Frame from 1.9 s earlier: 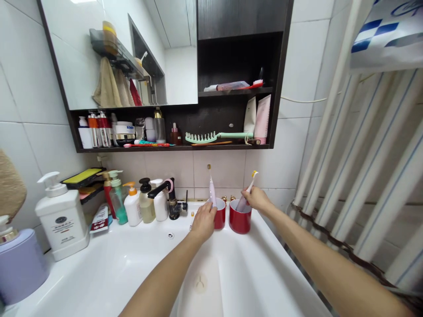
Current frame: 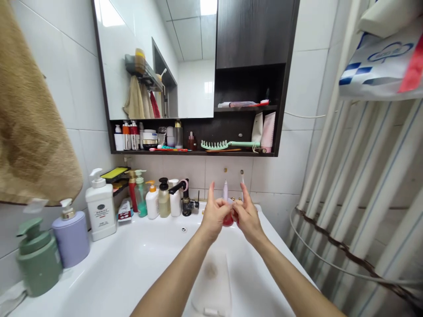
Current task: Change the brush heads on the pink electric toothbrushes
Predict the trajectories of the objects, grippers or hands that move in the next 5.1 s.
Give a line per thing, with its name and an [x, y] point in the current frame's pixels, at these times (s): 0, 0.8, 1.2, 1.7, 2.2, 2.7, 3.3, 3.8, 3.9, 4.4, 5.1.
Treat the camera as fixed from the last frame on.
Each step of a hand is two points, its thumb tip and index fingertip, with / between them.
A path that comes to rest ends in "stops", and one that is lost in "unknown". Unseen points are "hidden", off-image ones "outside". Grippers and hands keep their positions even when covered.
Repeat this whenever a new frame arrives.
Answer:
red cup with gold ornament: [247, 216] [247, 216] [247, 216] [248, 223] [217, 263] [217, 267] [217, 265] [214, 259] stops
pink Hello Kitty electric toothbrush: [243, 192] [243, 192] [243, 192] [244, 203] [222, 245] [205, 240] [217, 230] [230, 280] [223, 275] [210, 256] [210, 256]
white brush head with yellow bristles: [242, 175] [242, 175] [242, 175] [243, 179] [232, 216] [207, 208] [227, 183] [218, 219] [213, 213] [191, 219] [190, 221]
left hand: [230, 206]/[211, 185] [204, 211]/[219, 241] [229, 281]/[223, 291] [220, 270]/[221, 278] [210, 256]/[209, 244] [210, 259]/[208, 244] [206, 246]/[204, 237] [226, 248]/[230, 251] [220, 244]/[223, 246] [201, 229]/[203, 232] [198, 230]/[199, 233]
right hand: [234, 206]/[241, 186] [233, 216]/[233, 242] [238, 219]/[239, 228] [246, 219]/[249, 222] [217, 267]/[213, 257] [216, 237]/[218, 227] [223, 212]/[222, 203] [225, 244]/[218, 237] [219, 254]/[218, 238] [213, 265]/[207, 262] [211, 267]/[206, 265]

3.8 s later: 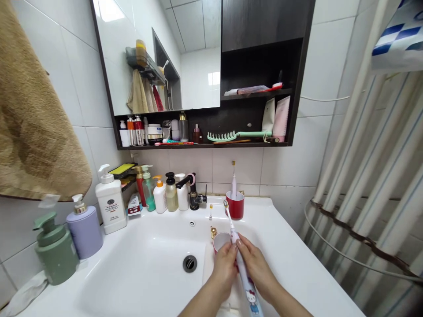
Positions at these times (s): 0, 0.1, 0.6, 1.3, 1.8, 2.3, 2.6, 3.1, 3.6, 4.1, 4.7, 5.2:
pink Hello Kitty electric toothbrush: [245, 276] [236, 270] [222, 251] [222, 250] [226, 260] [238, 269] [253, 275] [233, 266] [215, 249] [209, 246] [242, 270] [242, 271]
white brush head with yellow bristles: [228, 212] [222, 207] [200, 214] [198, 215] [201, 211] [229, 206] [255, 219] [244, 219] [215, 209] stops
white brush head with yellow bristles: [211, 211] [211, 211] [211, 211] [211, 211] [211, 211] [211, 211] [211, 211] [211, 211] [211, 211] [208, 208] [257, 226] [252, 225]
left hand: [237, 242]/[242, 245] [231, 237]/[234, 240] [210, 222]/[212, 226] [208, 224]/[208, 227] [209, 223]/[215, 227] [229, 237]/[240, 250] [246, 252]/[258, 273] [225, 234]/[236, 249] [214, 234]/[229, 249] [208, 229]/[225, 245] [234, 252]/[253, 278] [232, 250]/[252, 277]
right hand: [236, 238]/[229, 231] [231, 248]/[228, 232] [224, 259]/[218, 256] [223, 261]/[217, 259] [223, 255]/[219, 259] [241, 235]/[241, 247] [251, 226]/[246, 231] [244, 224]/[241, 223] [214, 210]/[216, 209] [207, 209]/[208, 208] [253, 227]/[253, 233] [249, 229]/[250, 238]

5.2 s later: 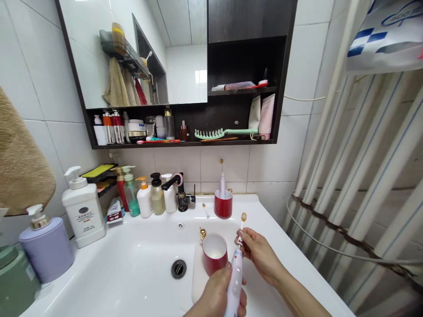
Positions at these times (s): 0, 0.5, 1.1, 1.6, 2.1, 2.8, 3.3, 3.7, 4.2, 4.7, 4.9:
red cup with gold ornament: [223, 204] [223, 204] [223, 204] [223, 204] [223, 204] [223, 204] [223, 204] [221, 203] [227, 236] [221, 263] [217, 265]
red cup with gold ornament: [215, 254] [215, 254] [215, 254] [215, 254] [218, 260] [222, 264] [259, 226] [250, 208] stops
plain pink and blue electric toothbrush: [222, 187] [222, 187] [222, 187] [222, 187] [222, 187] [222, 187] [222, 187] [223, 185] [222, 213] [220, 226] [241, 254]
pink Hello Kitty electric toothbrush: [235, 282] [233, 280] [232, 278] [228, 274] [222, 222] [219, 236] [258, 200] [253, 186] [248, 188] stops
white brush head with yellow bristles: [242, 225] [239, 224] [239, 221] [232, 216] [244, 179] [218, 201] [258, 173] [253, 167] [248, 166] stops
white brush head with yellow bristles: [221, 166] [221, 166] [221, 166] [221, 166] [221, 166] [221, 166] [221, 166] [222, 166] [224, 184] [230, 186] [228, 185]
left hand: [222, 254]/[243, 280] [222, 254]/[240, 275] [226, 256]/[237, 272] [218, 246]/[233, 261] [211, 243]/[214, 240] [218, 268]/[226, 265] [258, 224]/[263, 223] [242, 203]/[243, 196] [227, 237]/[228, 234] [217, 267]/[221, 258] [207, 244]/[210, 240]
right hand: [239, 229]/[240, 239] [236, 231]/[237, 243] [234, 229]/[235, 244] [231, 233]/[227, 244] [223, 215]/[220, 210] [218, 230]/[215, 228] [256, 197]/[254, 200] [251, 188]/[249, 189] [235, 203]/[237, 196] [222, 212]/[221, 210] [231, 221]/[224, 221]

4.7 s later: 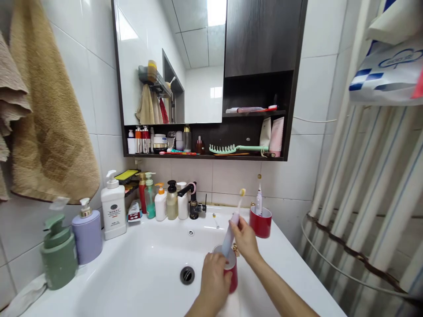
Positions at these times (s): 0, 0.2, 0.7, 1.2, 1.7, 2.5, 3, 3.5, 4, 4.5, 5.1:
red cup with gold ornament: [229, 271] [226, 271] [223, 264] stops
plain pink and blue electric toothbrush: [229, 236] [249, 263] [228, 274] [226, 278] [241, 274] [243, 276] [246, 277] [247, 279] [226, 264] [227, 257] [234, 262]
white brush head with yellow bristles: [215, 219] [215, 219] [215, 219] [215, 219] [215, 219] [215, 219] [215, 219] [215, 219] [215, 219] [215, 219] [237, 230]
white brush head with yellow bristles: [241, 198] [238, 197] [208, 229] [207, 229] [238, 214] [256, 225] [259, 227] [262, 229] [234, 217] [219, 218] [221, 219]
left hand: [225, 272]/[230, 265] [217, 249]/[219, 247] [217, 241]/[220, 247] [214, 239]/[216, 247] [234, 256]/[245, 267] [235, 254]/[250, 282] [241, 261]/[250, 284] [240, 263]/[250, 289] [218, 243]/[232, 265] [218, 243]/[233, 259] [224, 248]/[236, 268]
right hand: [232, 222]/[230, 219] [240, 229]/[233, 229] [224, 263]/[223, 276] [221, 262]/[221, 277] [240, 242]/[234, 241] [252, 235]/[249, 239] [252, 236]/[250, 239] [254, 236]/[252, 239] [234, 227]/[233, 228] [221, 218]/[223, 217] [231, 224]/[231, 229]

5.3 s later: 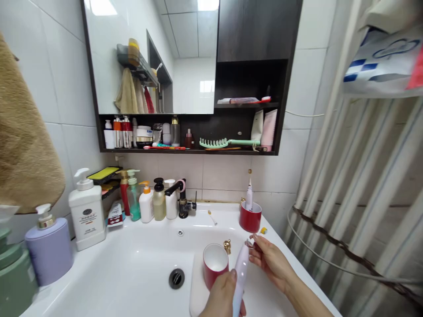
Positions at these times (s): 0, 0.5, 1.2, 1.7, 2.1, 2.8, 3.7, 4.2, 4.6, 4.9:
plain pink and blue electric toothbrush: [239, 280] [249, 285] [243, 284] [245, 284] [244, 286] [245, 287] [247, 288] [247, 287] [245, 286] [243, 285]
left hand: [231, 265]/[242, 288] [240, 271]/[247, 298] [231, 266]/[245, 295] [230, 265]/[248, 298] [232, 264]/[248, 297] [234, 269]/[246, 298] [236, 269]/[249, 301] [233, 267]/[249, 301] [233, 267]/[248, 298] [233, 266]/[247, 294]
right hand: [250, 234]/[250, 239] [256, 231]/[254, 236] [254, 233]/[253, 237] [253, 234]/[251, 237] [258, 229]/[257, 233] [253, 234]/[257, 244] [255, 232]/[258, 245] [254, 234]/[254, 242] [250, 236]/[249, 244] [250, 234]/[246, 246]

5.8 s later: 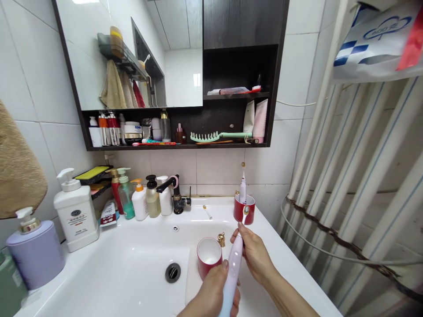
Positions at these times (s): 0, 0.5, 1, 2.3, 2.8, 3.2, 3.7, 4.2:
red cup with gold ornament: [210, 257] [209, 259] [214, 265] [227, 207] stops
red cup with gold ornament: [244, 209] [244, 209] [244, 209] [244, 209] [244, 209] [244, 209] [245, 209] [243, 256]
plain pink and blue electric toothbrush: [232, 274] [221, 259] [211, 238] [221, 188] stops
pink Hello Kitty electric toothbrush: [243, 190] [243, 190] [243, 190] [243, 190] [243, 190] [243, 190] [244, 190] [251, 230]
white brush head with yellow bristles: [244, 217] [238, 202] [212, 203] [219, 168] stops
white brush head with yellow bristles: [243, 169] [243, 169] [243, 169] [243, 169] [243, 169] [243, 169] [244, 168] [257, 192]
left hand: [223, 257]/[238, 281] [210, 246]/[217, 256] [212, 272]/[216, 268] [215, 217]/[215, 207] [256, 215]/[225, 180] [209, 195]/[232, 230] [204, 243]/[215, 268] [218, 241]/[217, 241]
right hand: [238, 224]/[235, 236] [229, 226]/[221, 228] [211, 225]/[211, 234] [246, 243]/[241, 232] [251, 216]/[255, 182] [250, 210]/[250, 241] [244, 208]/[246, 206] [245, 259]/[244, 255]

